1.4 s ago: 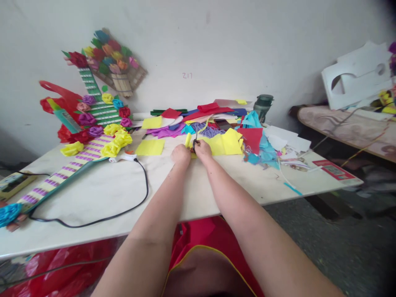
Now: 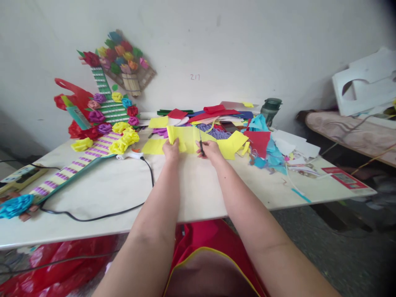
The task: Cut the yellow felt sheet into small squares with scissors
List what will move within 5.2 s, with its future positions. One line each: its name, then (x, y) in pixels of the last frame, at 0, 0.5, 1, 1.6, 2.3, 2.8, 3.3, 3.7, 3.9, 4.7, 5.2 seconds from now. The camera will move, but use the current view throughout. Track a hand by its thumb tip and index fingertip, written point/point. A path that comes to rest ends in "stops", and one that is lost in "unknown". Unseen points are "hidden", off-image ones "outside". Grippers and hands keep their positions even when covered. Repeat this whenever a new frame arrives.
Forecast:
black-handled scissors: (201, 145) (206, 138) (208, 141) (205, 144) (205, 157) (194, 155) stops
right hand: (195, 141)/(199, 146) (202, 139)/(204, 138) (205, 137)/(207, 140) (199, 139)/(202, 141) (203, 151)/(203, 163) (192, 147)/(190, 159) stops

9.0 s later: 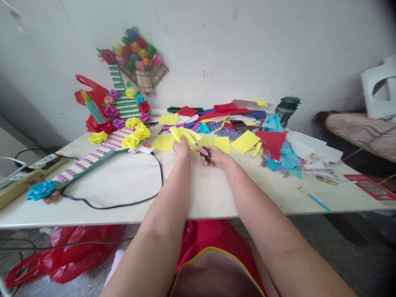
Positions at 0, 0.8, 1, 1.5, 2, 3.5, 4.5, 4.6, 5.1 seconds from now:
left hand: (183, 136)/(184, 137) (185, 135)/(185, 137) (185, 135)/(186, 137) (187, 135)/(187, 136) (187, 134)/(187, 137) (189, 135)/(189, 138) stops

